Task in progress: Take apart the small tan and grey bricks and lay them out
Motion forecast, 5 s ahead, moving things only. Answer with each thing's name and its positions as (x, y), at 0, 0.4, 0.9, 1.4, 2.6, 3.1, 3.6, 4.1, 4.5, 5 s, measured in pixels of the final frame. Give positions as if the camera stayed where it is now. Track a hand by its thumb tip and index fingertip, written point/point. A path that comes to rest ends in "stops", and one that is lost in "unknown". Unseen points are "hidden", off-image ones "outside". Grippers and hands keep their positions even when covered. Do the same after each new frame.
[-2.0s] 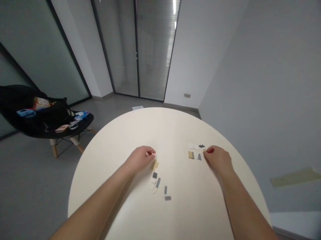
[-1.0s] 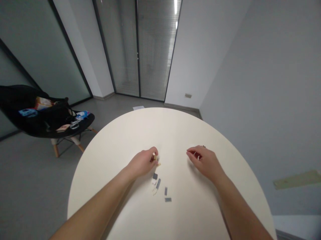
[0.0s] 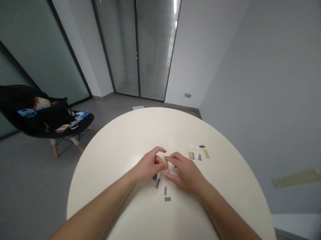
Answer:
long tan plate: (166, 164) (191, 165) (194, 168) (194, 168) hidden (192, 168) stops
dark grey square brick: (155, 177) (155, 177) (155, 177) (155, 177) (159, 173) (163, 168) (166, 162) (166, 160) (167, 163) (168, 162)
left hand: (166, 165)/(166, 154) (160, 156)/(161, 152) (158, 158)/(158, 158) (158, 163)/(158, 164) (154, 174)/(158, 178) (161, 169)/(162, 173) (166, 166)/(166, 166) (165, 159)/(165, 163) (166, 162)/(167, 167) (168, 164)/(168, 164)
right hand: (167, 173)/(164, 159) (193, 169)/(190, 164) (197, 174)/(192, 167) (198, 173)/(192, 165) (181, 163)/(178, 160) (164, 171)/(164, 173) (169, 163)/(166, 165) (168, 166)/(165, 161) (168, 167)/(165, 162) (170, 165)/(165, 160)

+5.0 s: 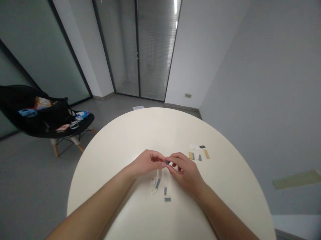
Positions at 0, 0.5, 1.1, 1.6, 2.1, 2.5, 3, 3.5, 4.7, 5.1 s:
dark grey square brick: (168, 162) (167, 162) (167, 163) (166, 162) (199, 143) (202, 145) (206, 148) (208, 149) stops
small tan brick: (158, 164) (158, 164) (158, 164) (158, 164) (158, 164) (158, 164) (158, 164) (159, 165) (166, 160) (166, 160)
left hand: (167, 165)/(167, 164) (167, 164)/(167, 166) (165, 163)/(167, 165) (167, 165)/(165, 168) (166, 159)/(167, 164) (165, 159)/(165, 163) (158, 153)/(158, 155) (160, 166)/(160, 168) (167, 162)/(162, 159) (167, 161)/(164, 158)
right hand: (169, 165)/(164, 160) (169, 167)/(165, 155) (169, 166)/(166, 160) (169, 168)/(165, 161) (198, 146)/(200, 143) (213, 146)/(214, 147) (208, 148)/(211, 149) (211, 147)/(211, 148) (167, 165)/(166, 157) (168, 164)/(166, 158)

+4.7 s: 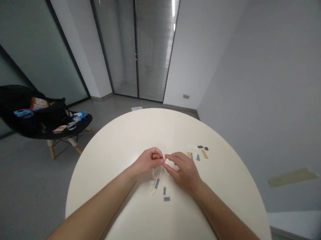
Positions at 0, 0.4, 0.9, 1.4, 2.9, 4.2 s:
small tan brick: (165, 159) (165, 160) (165, 159) (182, 152) (208, 166) (209, 164)
long narrow grey plate: (157, 183) (157, 183) (157, 183) (157, 183) hidden (164, 167)
left hand: (166, 161)/(161, 159) (166, 161)/(162, 158) (166, 161)/(162, 156) (162, 163)/(161, 162) (160, 172)/(162, 176) (165, 164)/(161, 162)
right hand: (166, 164)/(165, 157) (167, 163)/(164, 158) (167, 164)/(163, 156) (184, 153)/(183, 151) (210, 166)/(211, 167) (173, 168)/(172, 159)

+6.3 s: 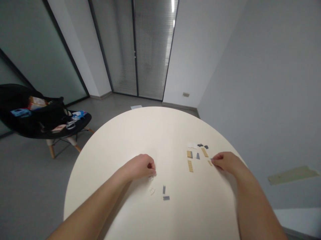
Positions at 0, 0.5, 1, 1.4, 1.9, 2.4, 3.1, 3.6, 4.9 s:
small white brick: (151, 178) (151, 178) (158, 171) (164, 166) (165, 161) (167, 162) (195, 148) (195, 153) (192, 153)
left hand: (153, 172)/(153, 174) (151, 171)/(150, 175) (148, 174)/(153, 178) (161, 168)/(163, 168) (166, 162)/(161, 160) (167, 162)/(163, 160) (165, 165)/(162, 162) (165, 167)/(161, 164) (155, 171)/(153, 173)

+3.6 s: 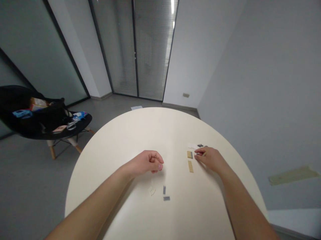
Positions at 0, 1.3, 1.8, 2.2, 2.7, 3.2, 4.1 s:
white plate: (152, 192) (152, 192) (154, 189) (155, 187) (156, 185) (163, 167) (192, 148)
left hand: (164, 168)/(161, 165) (154, 172)/(153, 173) (148, 194)/(152, 193) (148, 192)/(153, 192) (152, 185)/(154, 185) (165, 172)/(158, 166) (164, 168)/(165, 168)
right hand: (197, 155)/(195, 153) (194, 155)/(191, 149) (197, 148)/(195, 146) (207, 143)/(207, 141) (202, 144)/(201, 142) (167, 169)/(163, 169) (195, 149)/(193, 147)

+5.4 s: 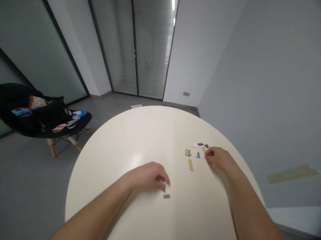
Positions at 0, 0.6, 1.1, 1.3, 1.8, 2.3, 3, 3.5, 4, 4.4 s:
short grey plate: (165, 188) (165, 173) (166, 162) (166, 157) (167, 160) (169, 165) (188, 154) (198, 164) stops
short grey plate: (167, 196) (167, 196) (167, 196) (167, 196) (167, 196) (167, 196) (167, 196) (167, 194) (167, 191) (169, 180)
left hand: (163, 189)/(171, 187) (161, 188)/(163, 189) (165, 164)/(165, 165) (168, 160)/(162, 158) (170, 163)/(165, 157) (172, 166)/(168, 159) (170, 182)/(170, 171) (165, 199)/(164, 195) (166, 194)/(165, 192) (169, 179)/(168, 183)
right hand: (209, 158)/(207, 157) (196, 148)/(195, 148) (177, 158)/(175, 158) (171, 162)/(170, 159) (173, 163)/(168, 159) (171, 169)/(169, 165) (188, 157)/(187, 153) (202, 168)/(199, 165) stops

